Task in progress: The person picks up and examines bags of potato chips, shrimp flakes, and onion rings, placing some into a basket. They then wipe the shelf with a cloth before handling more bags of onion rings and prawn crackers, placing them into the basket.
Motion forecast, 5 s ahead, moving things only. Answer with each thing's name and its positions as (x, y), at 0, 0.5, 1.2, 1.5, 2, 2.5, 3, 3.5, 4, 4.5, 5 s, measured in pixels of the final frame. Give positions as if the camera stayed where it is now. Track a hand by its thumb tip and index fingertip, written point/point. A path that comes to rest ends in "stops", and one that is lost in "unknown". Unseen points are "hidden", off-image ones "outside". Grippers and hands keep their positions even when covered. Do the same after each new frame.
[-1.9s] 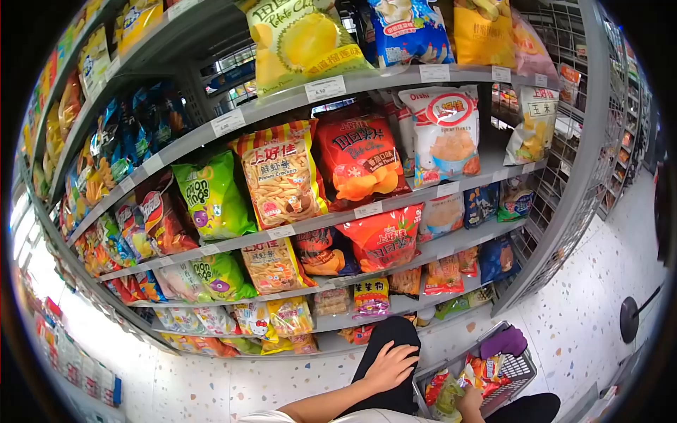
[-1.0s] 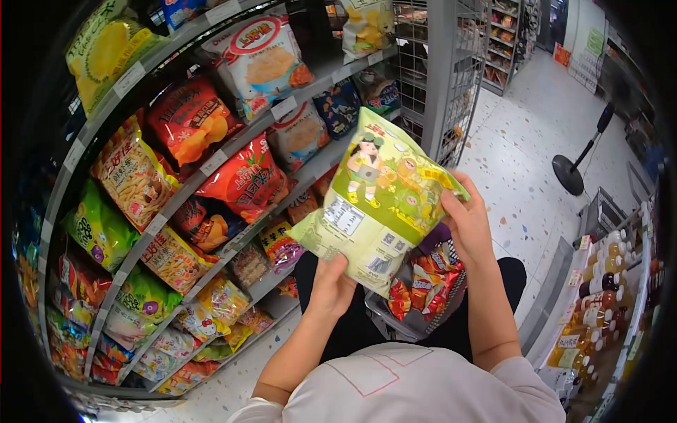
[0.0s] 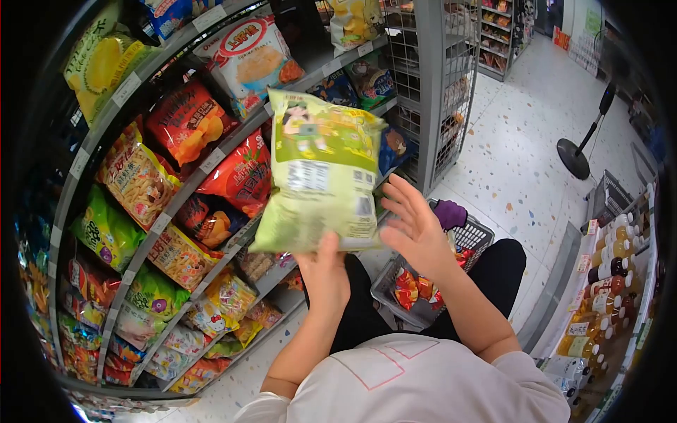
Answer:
green durian potato chips bag: (320, 174) (365, 178) hidden hidden (38, 147) (40, 151) (39, 152) (39, 150) (39, 154) (35, 162) (35, 162)
left hand: (324, 232)/(307, 212) (335, 268)/(269, 214) (41, 187)/(28, 172) (39, 175)/(31, 159) (43, 169)/(41, 154) unknown
right hand: (383, 234)/(393, 179) (388, 228)/(381, 188) unknown

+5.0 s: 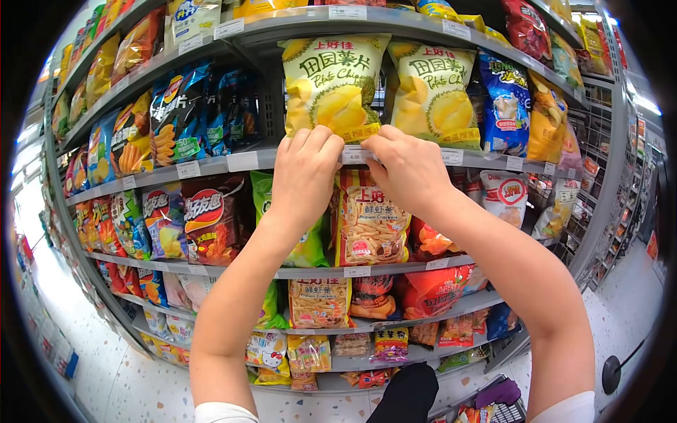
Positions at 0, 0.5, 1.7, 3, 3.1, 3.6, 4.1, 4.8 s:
white price tag: (355, 154) (356, 154) (350, 157) (284, 135) (286, 138) hidden hidden hidden
left hand: (336, 165)/(339, 150) (332, 164)/(337, 145) (335, 159)/(339, 153) (337, 172)/(337, 149) (338, 177)/(337, 154) (345, 187)/(341, 162) (346, 193)/(343, 164) (438, 405)/(442, 386)
right hand: (376, 157)/(381, 157) (372, 160)/(374, 156) (371, 158)/(370, 147) (284, 122)/(283, 122) (285, 129)/(283, 125) (286, 148)/(286, 148) (537, 356)/(538, 366) (521, 386)/(512, 389)

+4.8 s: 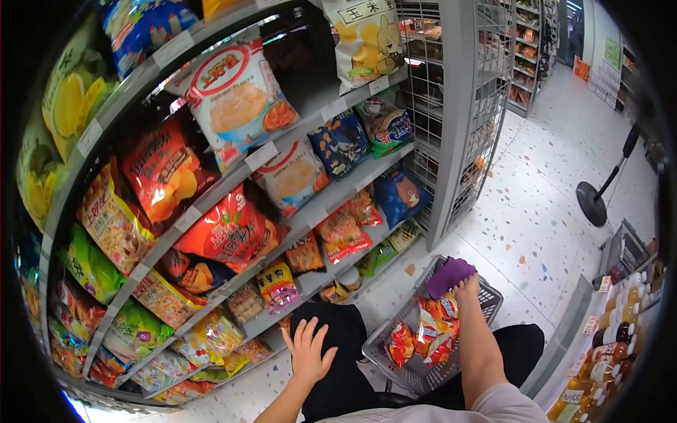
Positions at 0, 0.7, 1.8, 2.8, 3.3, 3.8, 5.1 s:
purple cloth: (450, 276) (502, 272) (469, 283) (454, 286) (451, 284) (459, 278) (446, 274)
white and yellow corn snack bag: (366, 40) (366, 40) (379, 53) (374, 253) (380, 251) (425, 316) (413, 332)
white and blue shrimp flakes bag: (235, 100) (235, 100) (235, 100) (235, 100) (235, 100) (235, 100) (255, 76)
left hand: (337, 350)/(326, 329) (347, 322)/(342, 296) (332, 25)/(338, 31) (417, 230)/(425, 235) (420, 228)/(430, 234) (396, 308)/(399, 309) (227, 76)/(227, 76)
right hand: (470, 265)/(464, 268) (493, 250)/(474, 278) (480, 264)/(484, 266) (476, 271)/(481, 273) (475, 270)/(479, 271) (482, 268)/(486, 269) (235, 48)/(252, 64)

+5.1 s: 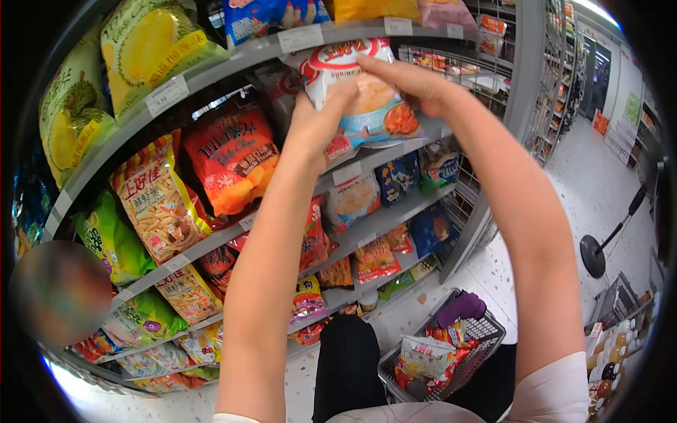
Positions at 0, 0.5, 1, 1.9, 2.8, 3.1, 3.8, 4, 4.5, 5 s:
white and blue shrimp flakes bag: (360, 95) (480, 298) (460, 351) (465, 344) stops
white and blue shrimp flakes bag: (277, 90) (277, 90) (277, 90) (328, 108) (364, 94) (408, 203) (447, 348) (438, 352) (437, 355) (443, 347)
white and blue shrimp flakes bag: hidden hidden hidden hidden hidden hidden (318, 88) (318, 88) (302, 77) (292, 83)
left hand: (350, 89)/(332, 85) (482, 326)/(468, 291) (403, 173)/(373, 147) (270, 71)/(289, 80) (339, 64)/(358, 75) (375, 165)/(387, 166) (419, 347)/(412, 336) (438, 213)/(422, 184) (301, 70)/(304, 67) (278, 83)/(283, 84)
right hand: (360, 63)/(357, 82) (497, 297)/(492, 286) (464, 369)/(481, 360) (335, 93)/(340, 95) (397, 56)/(388, 85) (524, 205)/(491, 191) (437, 385)/(450, 370) (419, 391)/(434, 377) (422, 384)/(433, 379) (424, 370)/(429, 367)

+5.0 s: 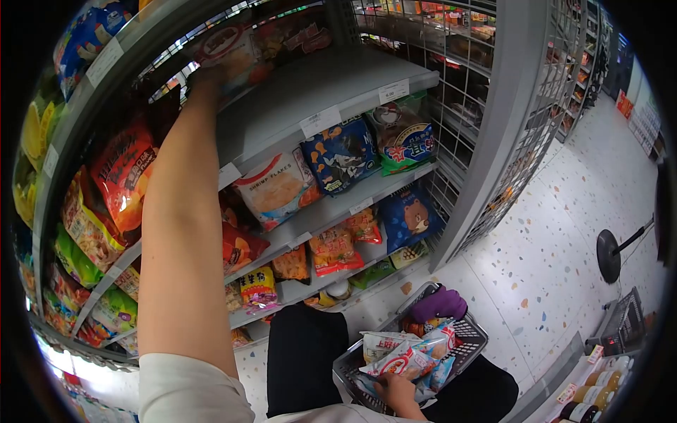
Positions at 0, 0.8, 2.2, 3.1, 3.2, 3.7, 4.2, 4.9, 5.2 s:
white and blue shrimp flakes bag: (404, 362) (378, 383) hidden hidden hidden hidden hidden hidden hidden
white and blue shrimp flakes bag: (231, 58) (388, 321) (380, 384) (375, 386) (372, 386) (371, 389) stops
red tomato potato chips bag: (125, 174) (125, 174) (136, 174) (153, 255) (204, 287) (231, 341) (207, 360) (351, 383) (375, 395)
left hand: (212, 63)/(220, 62) (318, 316)/(311, 292) (115, 187)/(109, 201) (110, 297)/(120, 297) (157, 306)/(165, 305) (246, 355)/(265, 349) (234, 368)/(240, 371) (319, 368)/(325, 368) (343, 396)/(341, 394)
right hand: (374, 385)/(382, 381) (389, 380)/(392, 373) (383, 404)/(407, 378) (379, 399)/(400, 382) (377, 400)/(399, 382) (375, 398)/(395, 382) (376, 397)/(397, 380) (392, 389)/(408, 372) (387, 406)/(393, 385)

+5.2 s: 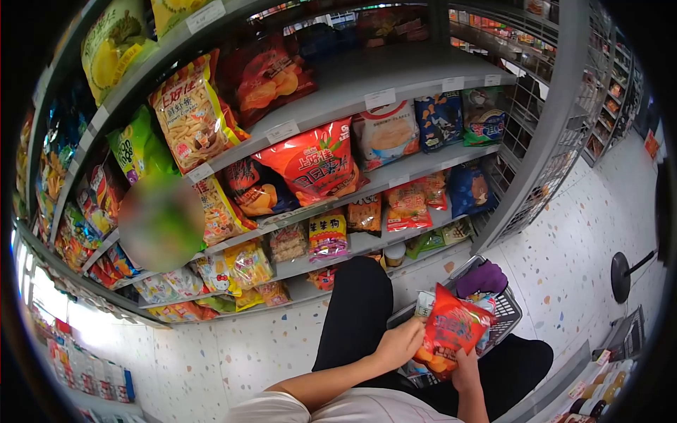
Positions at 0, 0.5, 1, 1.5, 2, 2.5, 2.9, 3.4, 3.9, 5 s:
red tomato potato chips bag: (451, 332) (463, 330) (554, 267) (474, 334) (470, 325) (475, 323) stops
red tomato potato chips bag: (269, 77) (269, 77) (269, 77) (269, 77) (269, 77) (291, 68) (297, 67) (308, 64) (369, 89) (465, 328)
left hand: (423, 332)/(419, 331) (397, 311)/(403, 291) (368, 287)/(364, 263) (374, 287)/(373, 279) (324, 62)/(292, 49) (284, 51)/(235, 47) (286, 48)/(273, 62) (293, 39)/(299, 47) (327, 39)/(344, 45) (449, 349)/(454, 339)
right hand: (456, 348)/(459, 330) (456, 340)/(465, 314) (541, 278)/(558, 268) (471, 340)/(493, 322) (481, 320)/(505, 301) (466, 185)/(460, 133) (291, 51)/(311, 38) (297, 34)/(315, 47) (354, 47)/(363, 38) (451, 382)/(486, 353)

